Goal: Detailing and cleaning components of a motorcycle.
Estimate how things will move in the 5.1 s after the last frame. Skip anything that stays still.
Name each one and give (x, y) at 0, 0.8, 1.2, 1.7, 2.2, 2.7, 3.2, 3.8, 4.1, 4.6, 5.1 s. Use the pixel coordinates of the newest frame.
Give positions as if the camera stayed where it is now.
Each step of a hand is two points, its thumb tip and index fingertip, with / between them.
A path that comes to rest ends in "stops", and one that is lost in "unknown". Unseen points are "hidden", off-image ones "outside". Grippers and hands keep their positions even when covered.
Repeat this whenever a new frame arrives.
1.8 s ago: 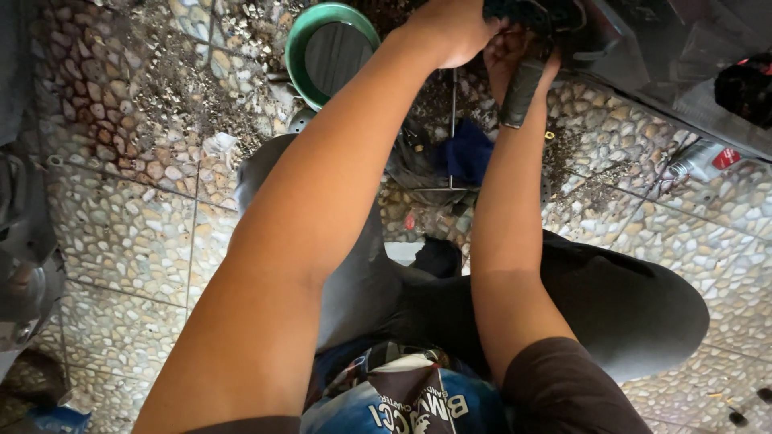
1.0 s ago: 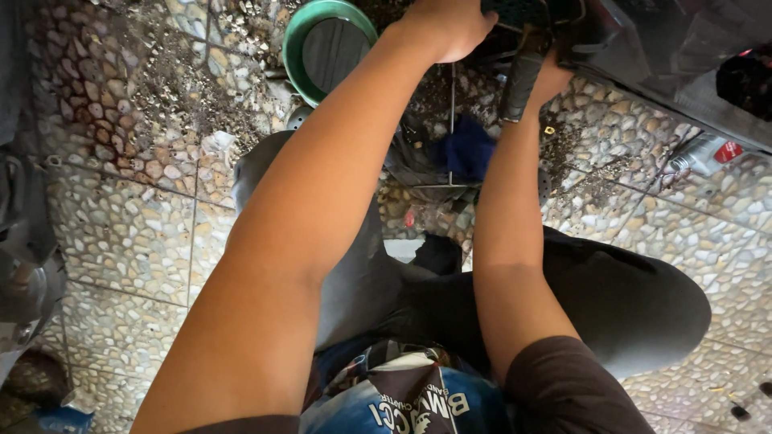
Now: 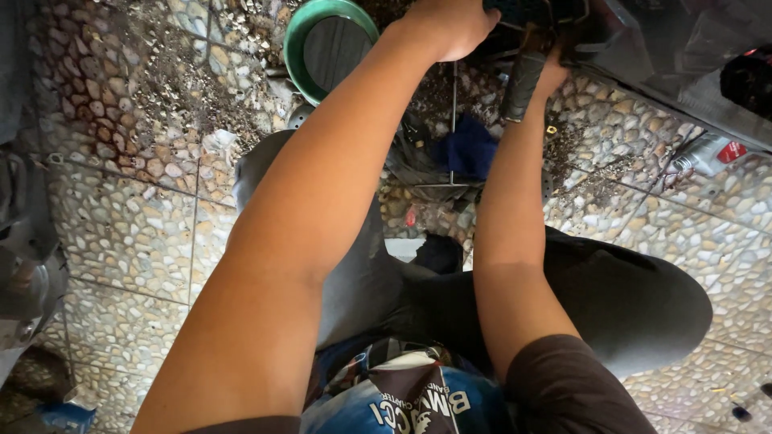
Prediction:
right hand: (550, 34)/(530, 21) (556, 31)/(517, 21) (535, 34)/(545, 30) (556, 42)/(523, 16) (556, 32)/(515, 20) (527, 36)/(536, 37) (554, 37)/(514, 21) (534, 40)/(544, 40) (554, 44)/(515, 38) (547, 38)/(514, 26) (528, 36)/(545, 31)

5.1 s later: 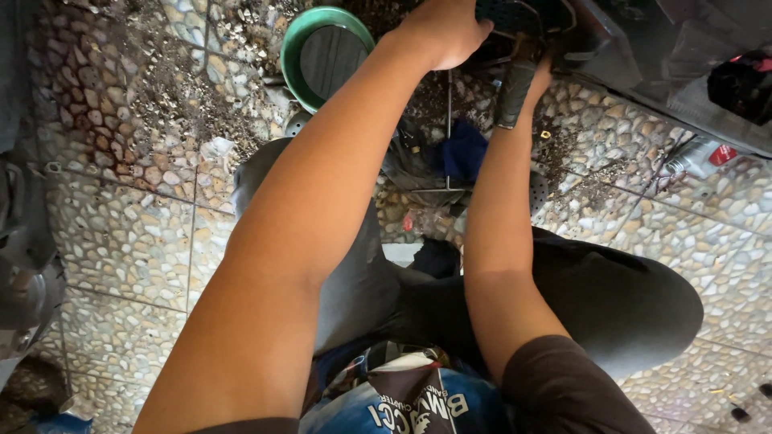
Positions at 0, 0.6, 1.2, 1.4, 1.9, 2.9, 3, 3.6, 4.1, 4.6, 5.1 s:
left hand: (487, 23)/outside (484, 23)/(478, 0) (486, 24)/(478, 7) (486, 23)/outside (486, 25)/(478, 1) (492, 21)/outside (489, 21)/(476, 2) (495, 22)/outside (493, 23)/(482, 3) (491, 28)/outside (486, 28)/outside
right hand: (525, 36)/(542, 30) (549, 36)/(513, 7) (546, 35)/(507, 2) (548, 36)/(514, 3) (554, 40)/(515, 10) (550, 32)/(511, 10) (551, 30)/(514, 6) (555, 32)/(541, 3) (549, 32)/(529, 6) (547, 39)/(521, 31) (547, 31)/(517, 15)

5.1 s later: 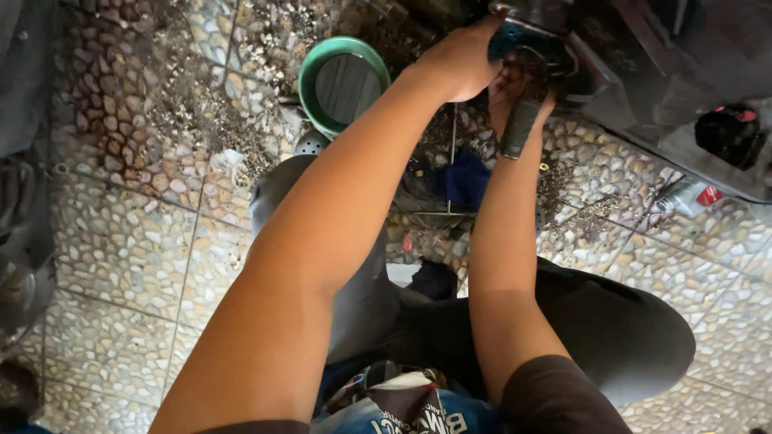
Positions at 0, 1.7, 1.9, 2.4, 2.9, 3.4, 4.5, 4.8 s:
right hand: (550, 70)/(523, 53) (524, 80)/(549, 72) (536, 75)/(539, 74) (553, 71)/(514, 57) (549, 73)/(524, 56) (539, 75)/(542, 69) (546, 79)/(521, 73) (543, 74)/(519, 64)

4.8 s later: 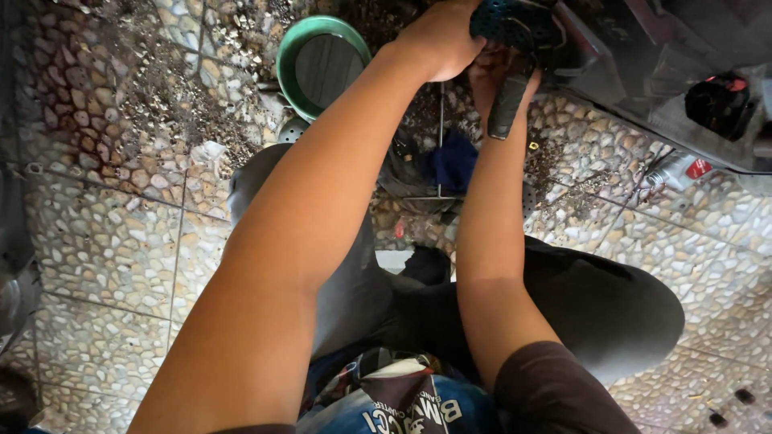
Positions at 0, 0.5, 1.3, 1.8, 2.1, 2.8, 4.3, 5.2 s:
left hand: (481, 40)/outside (483, 45)/outside (486, 41)/outside (494, 44)/outside (489, 51)/(493, 5) (477, 41)/outside (485, 47)/outside (482, 44)/outside
right hand: (530, 50)/(506, 40) (535, 51)/(519, 31) (525, 56)/(523, 56) (547, 61)/(520, 25) (543, 57)/(521, 34) (517, 55)/(529, 55) (544, 60)/(511, 36) (522, 56)/(531, 54)

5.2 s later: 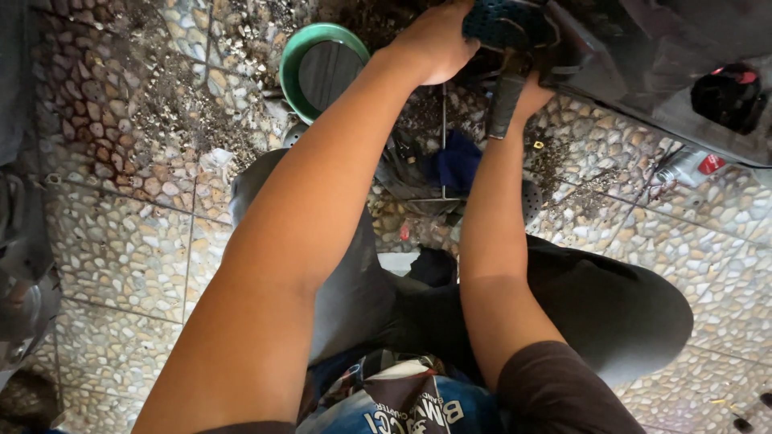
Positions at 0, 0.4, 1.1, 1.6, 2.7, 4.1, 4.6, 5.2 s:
left hand: (475, 42)/outside (474, 42)/outside (473, 44)/outside (471, 45)/outside (466, 50)/(468, 6) (468, 49)/(467, 10) (464, 51)/(466, 9) (473, 53)/(475, 11)
right hand: (518, 53)/(527, 50) (535, 53)/(513, 36) (516, 56)/(528, 52) (532, 58)/(517, 46) (507, 61)/(514, 55) (516, 56)/(514, 52) (512, 60)/(516, 61) (525, 55)/(504, 30)

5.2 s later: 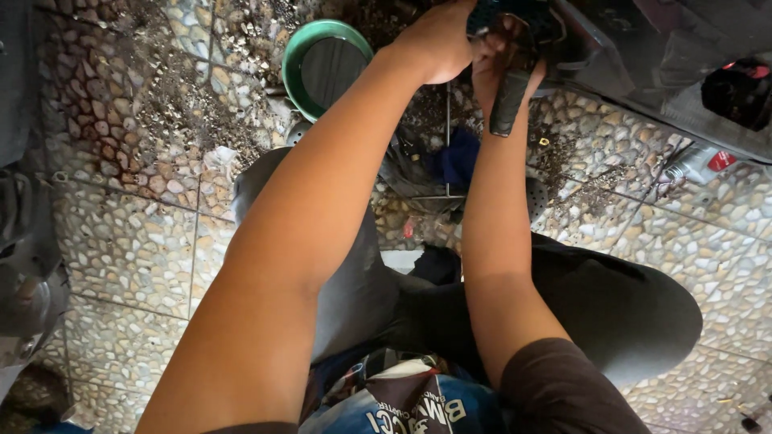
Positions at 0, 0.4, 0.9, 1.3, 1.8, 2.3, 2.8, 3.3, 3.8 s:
right hand: (537, 47)/(516, 21) (538, 41)/(535, 17) (546, 49)/(526, 16) (540, 50)/(527, 20) (540, 44)/(522, 28) (535, 49)/(521, 37) (538, 50)/(520, 35) (539, 52)/(525, 15) (518, 49)/(536, 45)

